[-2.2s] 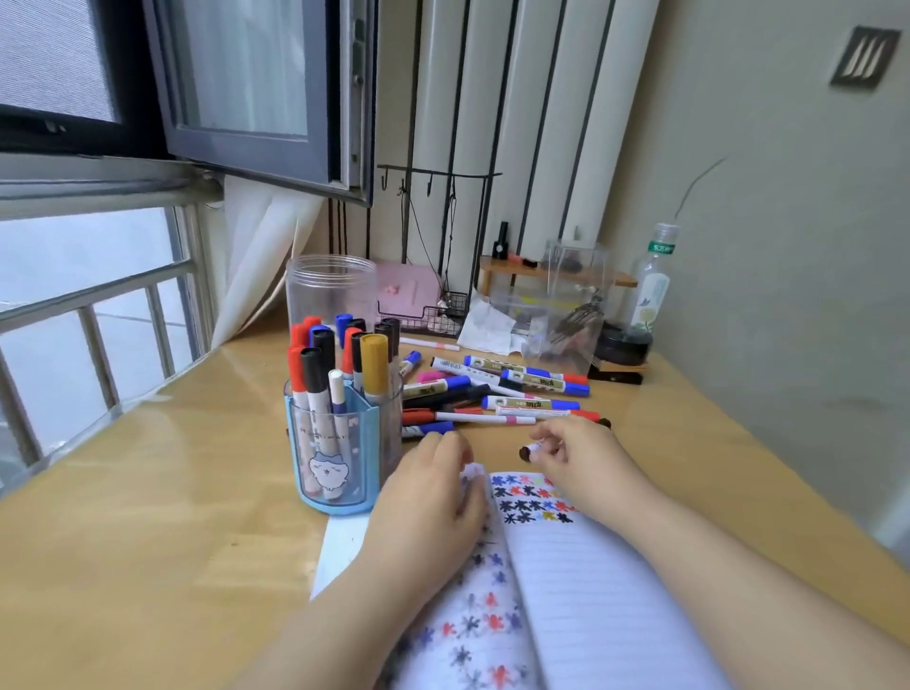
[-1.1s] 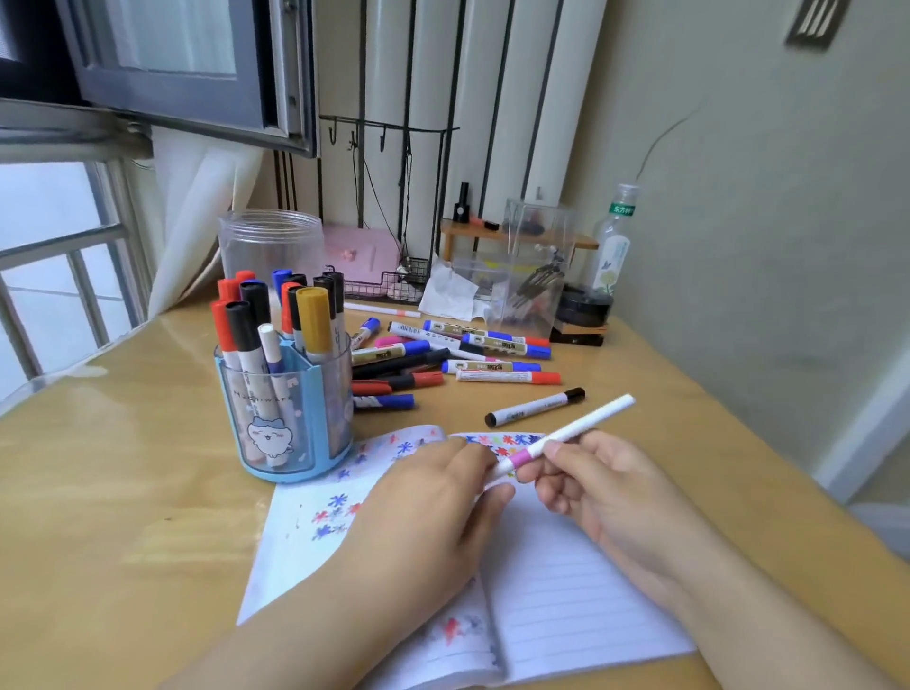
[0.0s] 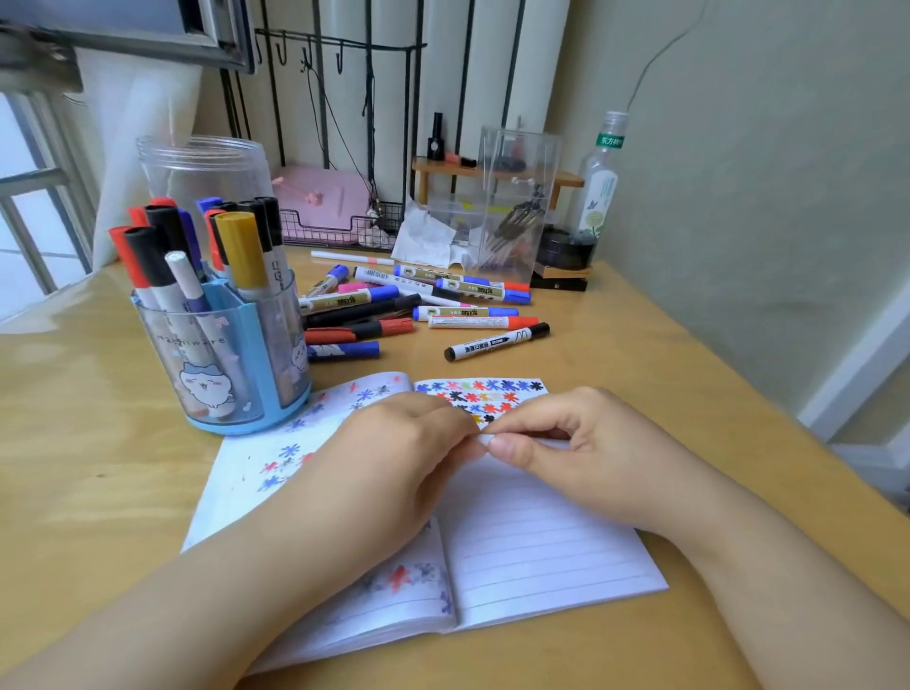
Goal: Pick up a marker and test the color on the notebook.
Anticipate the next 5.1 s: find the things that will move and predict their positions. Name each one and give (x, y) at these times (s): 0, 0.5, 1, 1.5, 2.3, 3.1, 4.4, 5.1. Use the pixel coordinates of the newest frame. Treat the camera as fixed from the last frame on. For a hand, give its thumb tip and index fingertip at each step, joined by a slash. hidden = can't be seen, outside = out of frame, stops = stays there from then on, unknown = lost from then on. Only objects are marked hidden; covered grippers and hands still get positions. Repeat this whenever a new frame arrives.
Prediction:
thin white marker with pink band: (485, 440) (508, 386) (590, 399) (563, 368) (557, 373) (558, 372) (487, 370) outside
left hand: (481, 435)/(465, 454) (455, 410)/(434, 436) (453, 449)/(438, 461) (473, 470)/(460, 482) (473, 475)/(466, 483) (471, 478)/(461, 488) (447, 409)/(447, 425) (694, 510)/(665, 441)
right hand: (480, 440)/(463, 444) (547, 379)/(533, 399) (581, 365)/(557, 348) (511, 369)/(525, 387) (517, 387)/(540, 399) (515, 389)/(541, 403) (489, 380)/(509, 394) outside

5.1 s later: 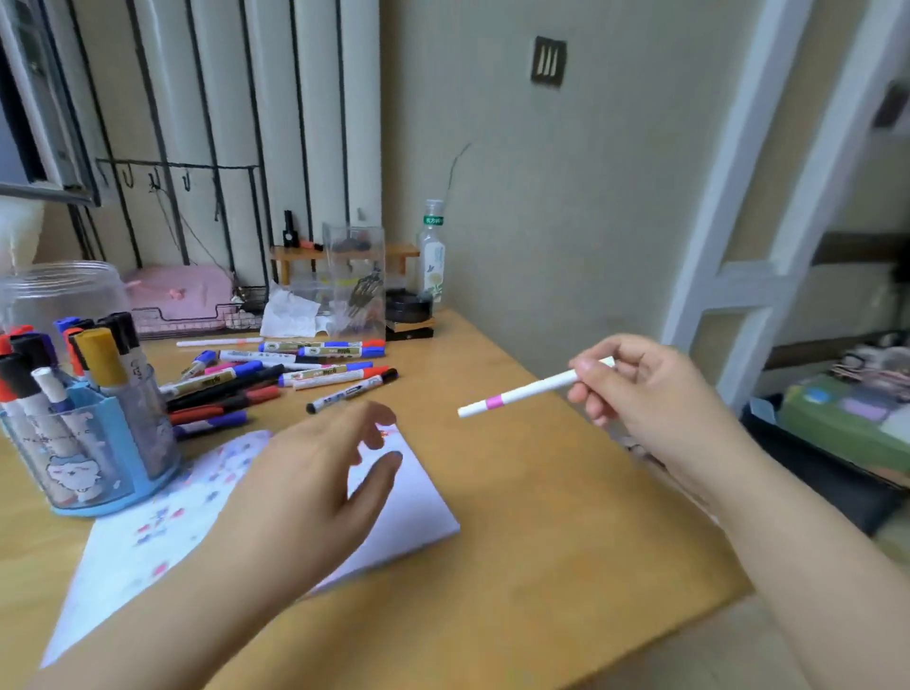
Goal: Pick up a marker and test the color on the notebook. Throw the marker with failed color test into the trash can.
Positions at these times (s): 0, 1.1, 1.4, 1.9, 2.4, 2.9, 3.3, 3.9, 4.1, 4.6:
black-capped whiteboard marker: (351, 390) (351, 390) (351, 390) (351, 390) (340, 405) (337, 396) (346, 415) (329, 457) stops
left hand: (398, 455)/(401, 426) outside (640, 535)/(624, 524) (300, 439)/(298, 437) (275, 448)/(273, 454) (276, 430)/(272, 426) (281, 437)/(277, 450) (308, 452)/(298, 472) (305, 453)/(298, 474) (305, 460)/(297, 477)
right hand: (576, 363)/(573, 375) outside (695, 548)/(678, 523) (379, 435)/(372, 421) (341, 396)/(339, 396) (340, 369)/(338, 373) (358, 398)/(364, 389) (310, 455)/(322, 460) (309, 465)/(329, 467) (308, 474)/(333, 479)

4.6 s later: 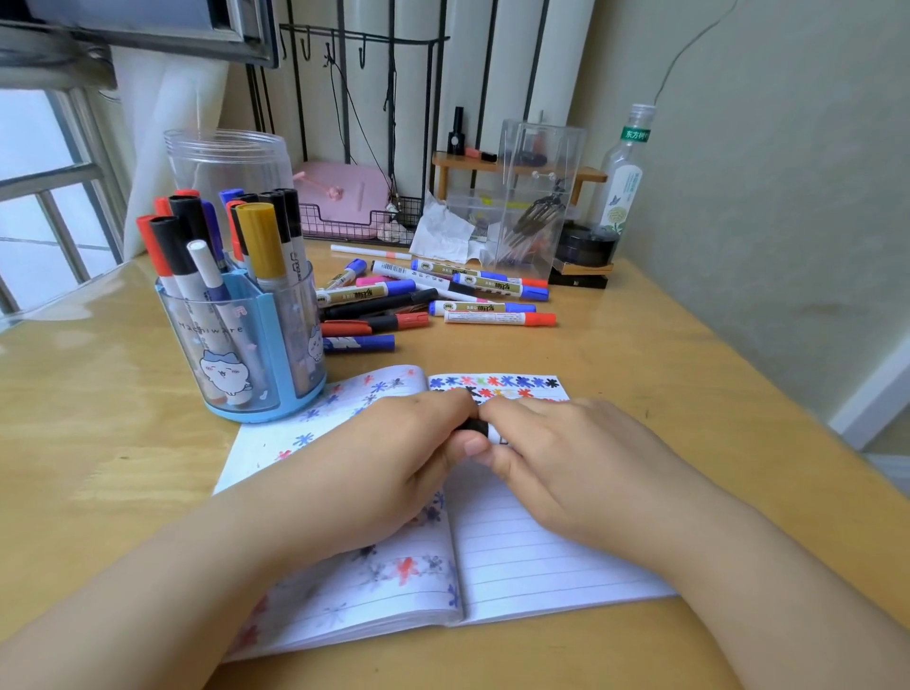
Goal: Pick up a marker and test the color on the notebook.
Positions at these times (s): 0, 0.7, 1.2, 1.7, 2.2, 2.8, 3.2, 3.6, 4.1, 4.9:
black-capped whiteboard marker: (491, 431) (475, 438) (573, 395) (600, 419) (611, 361) (595, 371) (596, 369) (601, 370) (626, 362) (587, 372)
left hand: (489, 436)/(467, 451) (485, 440)/(457, 470) (458, 392)/(421, 428) (472, 427)/(443, 432) (494, 456)/(471, 447) (492, 461)/(472, 456) (492, 459)/(475, 455) (493, 462)/(475, 457) (495, 440)/(479, 440) (487, 417)/(485, 415)
right hand: (477, 448)/(502, 458) (473, 449)/(486, 458) (526, 389)/(504, 368) (552, 361)/(558, 340) (533, 379)/(543, 385) (529, 390)/(557, 404) (532, 390)/(557, 404) (530, 392)/(558, 406) (541, 369)/(561, 383) (514, 376)/(540, 387)

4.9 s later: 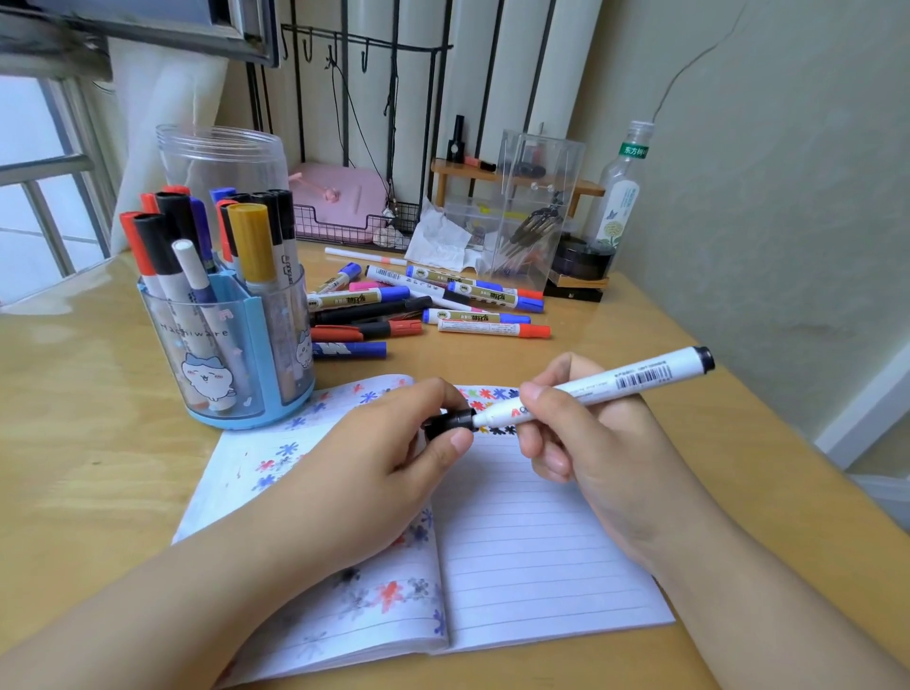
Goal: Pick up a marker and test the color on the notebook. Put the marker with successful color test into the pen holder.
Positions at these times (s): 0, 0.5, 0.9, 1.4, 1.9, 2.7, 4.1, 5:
black-capped whiteboard marker: (583, 390) (581, 391) (489, 366) (550, 370) (288, 191) (216, 282) stops
red-capped whiteboard marker: (493, 329) (493, 329) (493, 329) (493, 329) (493, 329) (493, 329) (495, 308) (503, 417)
left hand: (478, 434)/(477, 431) (487, 419)/(460, 435) (425, 369)/(409, 395) (473, 361)/(444, 339) (166, 380)/(170, 335) (223, 406)/(247, 364) (431, 389)/(436, 370) (483, 421)/(456, 437)
right hand: (508, 391)/(534, 403) (509, 381)/(539, 407) (492, 405)/(514, 414) (538, 405)/(530, 388) (255, 203)/(255, 230) (342, 318)/(362, 329) (491, 305)/(491, 303) (499, 432)/(492, 427)

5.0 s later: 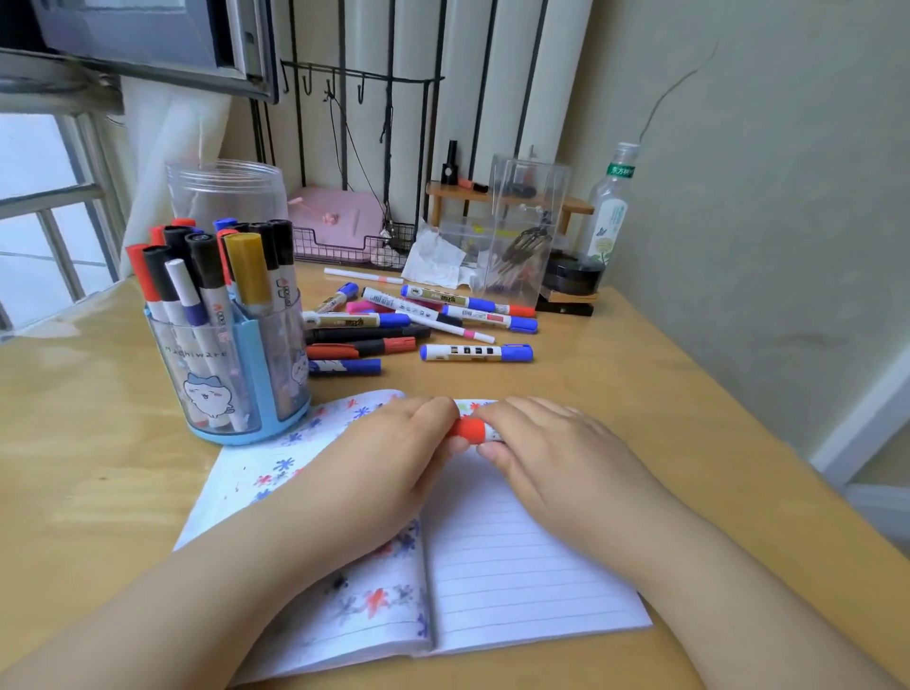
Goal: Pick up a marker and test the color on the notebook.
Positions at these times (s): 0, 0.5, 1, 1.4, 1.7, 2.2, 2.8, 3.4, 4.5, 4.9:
red-capped whiteboard marker: (483, 430) (525, 463) (614, 423) (582, 425) (598, 399) (581, 397) (575, 400) (573, 402) (571, 392) (556, 396)
left hand: (467, 434)/(443, 450) (482, 455)/(459, 469) (452, 402)/(430, 425) (458, 448)/(441, 449) (475, 450)/(460, 451) (477, 456)/(465, 451) (477, 455)/(462, 454) (476, 457)/(462, 458) (473, 424)/(473, 435) (492, 427)/(478, 446)
right hand: (484, 444)/(479, 440) (488, 462)/(468, 463) (582, 375)/(572, 422) (560, 379)/(535, 364) (533, 394)/(539, 397) (532, 402)/(538, 422) (525, 410)/(546, 431) (523, 412)/(534, 434) (529, 378)/(548, 403) (506, 379)/(537, 408)

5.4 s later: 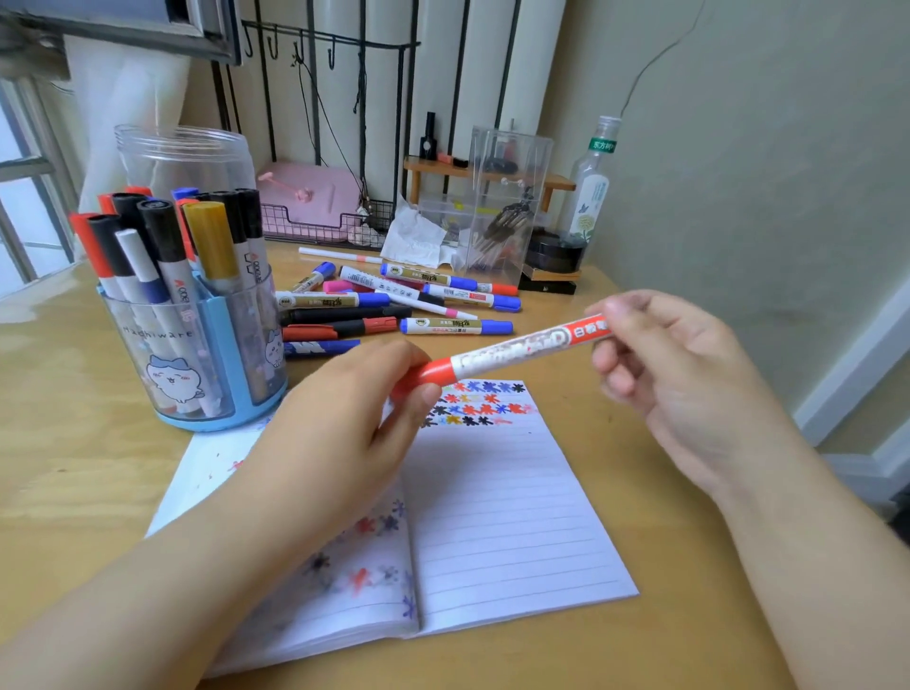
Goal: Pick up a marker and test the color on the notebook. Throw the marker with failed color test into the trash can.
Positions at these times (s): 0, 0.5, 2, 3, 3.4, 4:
red-capped whiteboard marker: (512, 350) (504, 372) hidden hidden hidden hidden
blue-capped marker with gold label: (455, 326) (455, 326) (455, 326) (455, 326) (445, 337) (492, 382)
left hand: (439, 385)/(436, 384) (424, 380)/(407, 369) outside (402, 432)/(408, 413) (397, 435)/(396, 432) (427, 410)/(413, 410)
right hand: (600, 299)/(588, 321) (557, 349)/(544, 362) outside (482, 329)/(468, 303) (456, 326)/(451, 316) (491, 380)/(474, 378)

